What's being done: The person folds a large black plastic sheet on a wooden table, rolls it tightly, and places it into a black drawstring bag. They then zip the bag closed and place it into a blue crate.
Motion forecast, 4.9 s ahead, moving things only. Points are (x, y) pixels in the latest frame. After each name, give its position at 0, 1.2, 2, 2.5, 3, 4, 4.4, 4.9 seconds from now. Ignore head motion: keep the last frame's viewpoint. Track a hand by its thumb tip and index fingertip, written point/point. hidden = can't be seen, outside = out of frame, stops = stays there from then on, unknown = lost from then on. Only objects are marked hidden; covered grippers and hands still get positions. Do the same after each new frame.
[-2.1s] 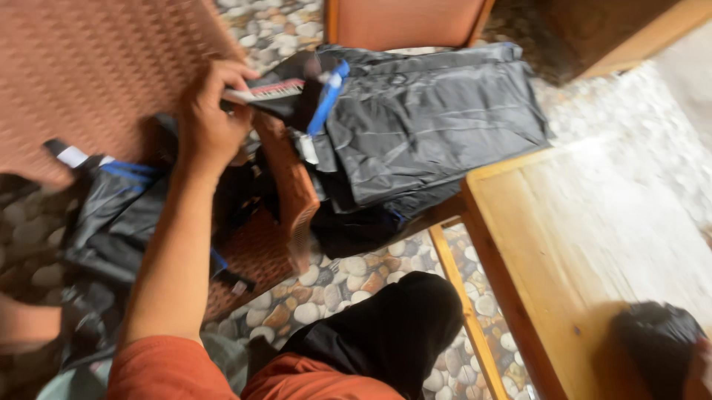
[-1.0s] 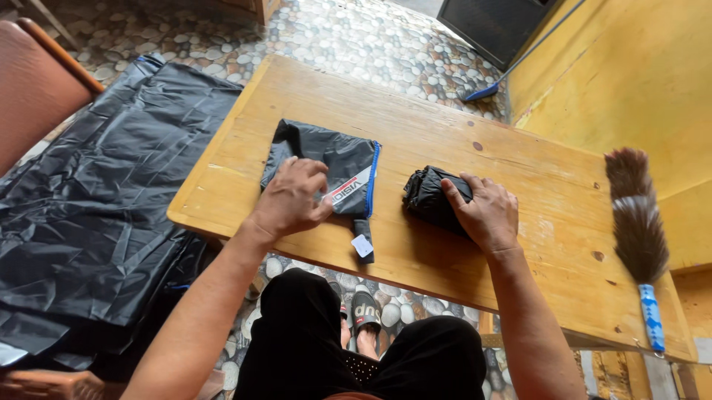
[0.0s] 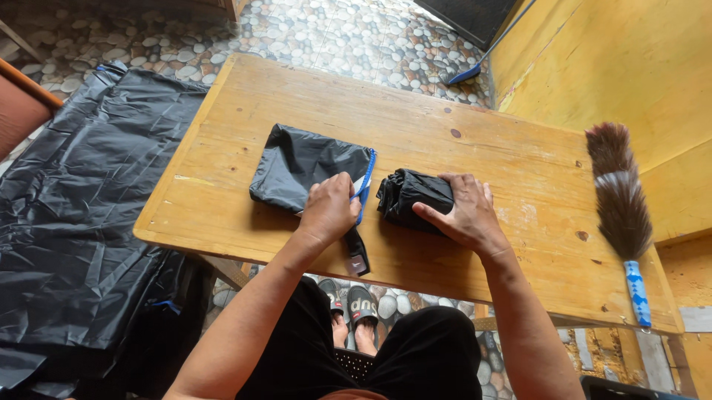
black zip pouch with blue zipper: (311, 172) (326, 170) (351, 167) (366, 154) (377, 155) (393, 165) (393, 173) (388, 173)
rolled black plastic sheet: (416, 200) (423, 195) (428, 195) (437, 200) (443, 197) (439, 211) (438, 217) (440, 200)
left hand: (357, 201)/(349, 196) (372, 211)/(361, 204) (399, 184)/(390, 187) (420, 200)/(409, 201) (379, 213)/(346, 204) (453, 190)/(420, 183) (433, 179)/(425, 191) (410, 187)/(416, 188)
right hand: (413, 207)/(439, 177) (420, 197)/(446, 179) (414, 201)/(447, 179) (435, 185)/(452, 170) (425, 185)/(449, 180) (450, 168)/(466, 157) (452, 178)/(452, 154) (442, 201)/(433, 189)

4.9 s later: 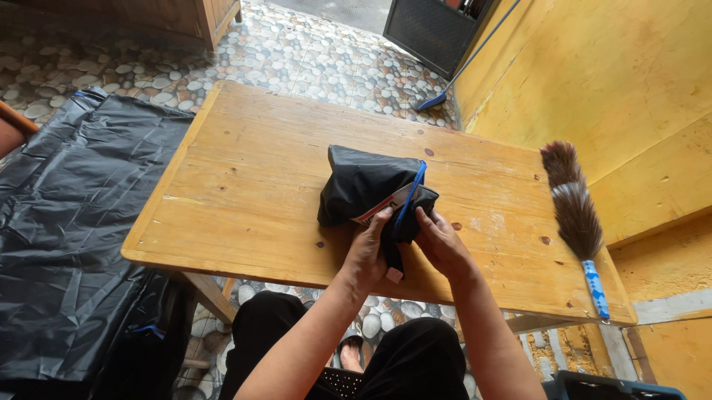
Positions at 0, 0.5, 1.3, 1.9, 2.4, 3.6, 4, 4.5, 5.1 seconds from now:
black zip pouch with blue zipper: (369, 187) (366, 189) (392, 205) (393, 211) (380, 223) (368, 227) stops
left hand: (391, 198)/(396, 200) (396, 208)/(395, 207) (383, 191)/(365, 183) (395, 200)/(369, 197) (415, 199)/(398, 146) (426, 201)/(430, 190) (440, 197)/(427, 189) (421, 184)/(419, 177) (426, 179)/(424, 171)
right hand: (420, 212)/(411, 201) (423, 191)/(403, 186) (419, 194)/(424, 200) (414, 201)/(422, 210) (399, 219)/(424, 220) (399, 232)/(416, 221) (404, 226)/(407, 224) (407, 224)/(411, 221) (414, 222)/(418, 202)

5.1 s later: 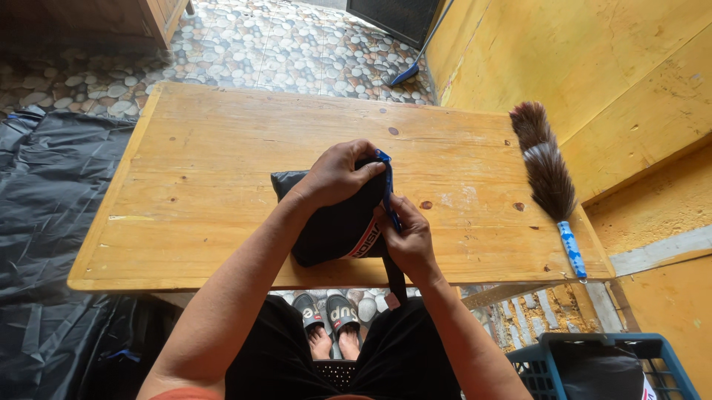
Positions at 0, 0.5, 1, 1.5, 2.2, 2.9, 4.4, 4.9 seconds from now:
left hand: (382, 164)/(381, 156) (387, 169)/(378, 166) (387, 174)/(381, 171) (385, 170)/(380, 167) (384, 180)/(380, 178) (381, 176)/(382, 176) (378, 174)/(377, 175) (377, 169)/(375, 170)
right hand: (377, 210)/(379, 189) (376, 211)/(377, 191) (378, 211)/(389, 189) (373, 210)/(382, 188) (398, 197)/(392, 186) (396, 174)/(392, 173) (398, 194)/(392, 193) (390, 203)/(377, 202)

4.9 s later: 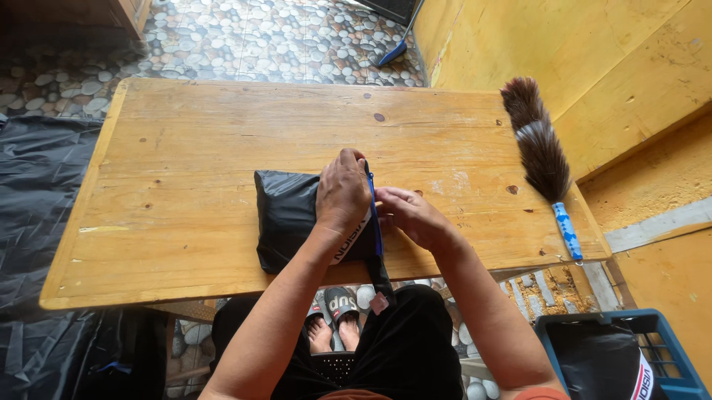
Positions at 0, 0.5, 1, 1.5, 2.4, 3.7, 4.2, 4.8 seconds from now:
black zip pouch with blue zipper: (317, 219) (317, 218) (313, 211) (311, 211) (300, 201) (356, 171) (345, 180) (348, 181)
left hand: (362, 161)/(361, 162) (363, 159)/(362, 158) (384, 152)/(355, 169) (382, 157)/(356, 171) (359, 130)/(338, 150) (346, 181)/(324, 162) (334, 179)/(320, 167) (335, 181)/(320, 158)
right hand: (378, 196)/(364, 195) (363, 196)/(362, 194) (361, 196)/(362, 195) (377, 184)/(373, 177) (379, 243)/(374, 243) (384, 140)/(383, 165) (381, 137)/(373, 169) (385, 139)/(372, 172)

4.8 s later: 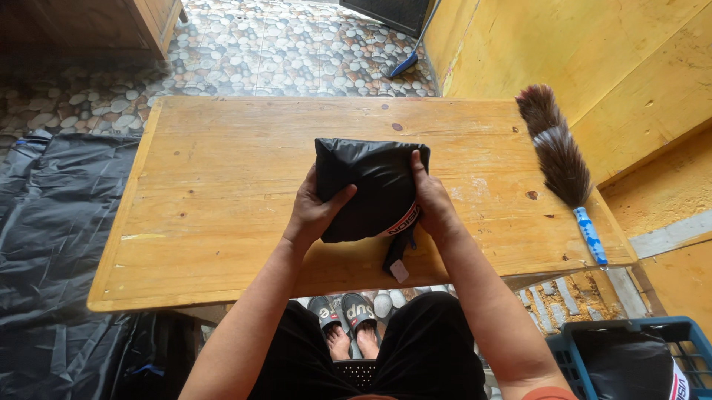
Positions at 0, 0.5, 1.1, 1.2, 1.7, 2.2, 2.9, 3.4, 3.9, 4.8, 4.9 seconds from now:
black zip pouch with blue zipper: (370, 189) (372, 187) (376, 191) (376, 188) (432, 161) (381, 164) (379, 167) stops
feather duster with blue handle: (562, 161) (562, 161) (562, 161) (562, 161) (562, 161) (562, 161) (467, 151) (422, 180) (424, 187) (455, 172) (455, 170)
left hand: (360, 188)/(345, 167) (366, 191)/(346, 174) (376, 167)/(368, 138) (377, 176)/(363, 153) (373, 191)/(355, 174) (350, 182)/(335, 162) (347, 173)/(334, 170) (347, 180)/(333, 173) (342, 162)/(328, 165) (341, 191)/(360, 188) (329, 214)/(354, 188)
right hand: (408, 147)/(395, 180) (407, 147)/(395, 177) (363, 174)/(360, 153) (365, 177)/(362, 153) (487, 160)/(495, 147) (447, 162)/(441, 146) (509, 224)/(499, 196) (492, 234)/(483, 206) (495, 243)/(488, 228) (510, 241)/(505, 215) (504, 246)/(503, 214)

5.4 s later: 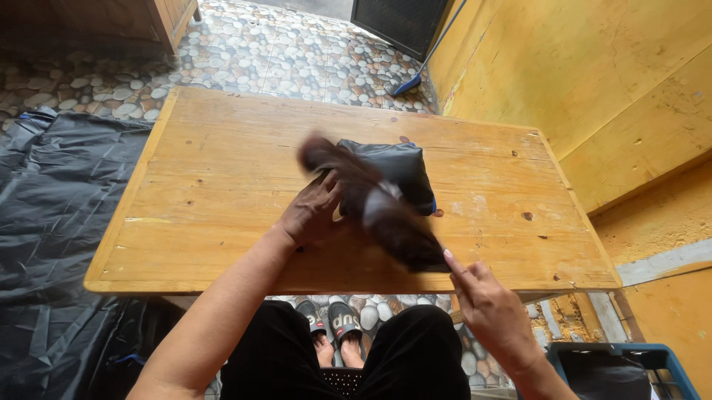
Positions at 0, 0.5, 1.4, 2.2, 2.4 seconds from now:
black zip pouch with blue zipper: (386, 176) (380, 178) (392, 176) (368, 169) (362, 174)
feather duster with blue handle: (389, 219) (439, 193) (509, 181) stops
left hand: (351, 214)/(345, 195) (353, 213)/(353, 188) (363, 197)/(374, 163) (362, 177)/(330, 158) (359, 177)/(326, 163)
right hand: (453, 284)/(448, 251) (480, 270)/(480, 240) (533, 231)/(538, 214) (407, 154)/(402, 166) (400, 150)/(393, 168)

